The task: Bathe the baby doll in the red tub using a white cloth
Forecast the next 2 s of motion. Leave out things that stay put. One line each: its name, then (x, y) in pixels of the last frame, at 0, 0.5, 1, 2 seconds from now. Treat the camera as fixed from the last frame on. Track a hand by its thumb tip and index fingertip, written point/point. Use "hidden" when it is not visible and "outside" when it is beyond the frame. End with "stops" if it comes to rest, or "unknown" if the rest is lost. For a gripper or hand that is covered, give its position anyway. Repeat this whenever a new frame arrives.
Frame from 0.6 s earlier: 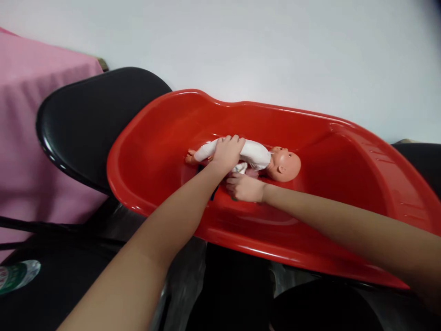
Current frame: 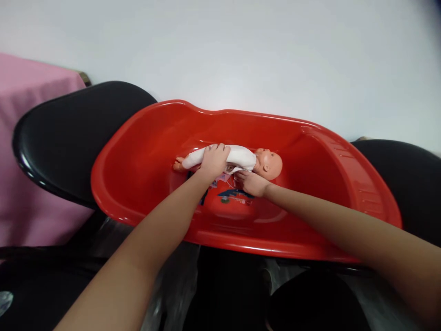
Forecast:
white cloth: (238, 172) (230, 176) (230, 168) (228, 169)
right hand: (243, 185)/(236, 184) (224, 198)/(223, 202) (231, 183)/(224, 181) (226, 181)/(218, 180)

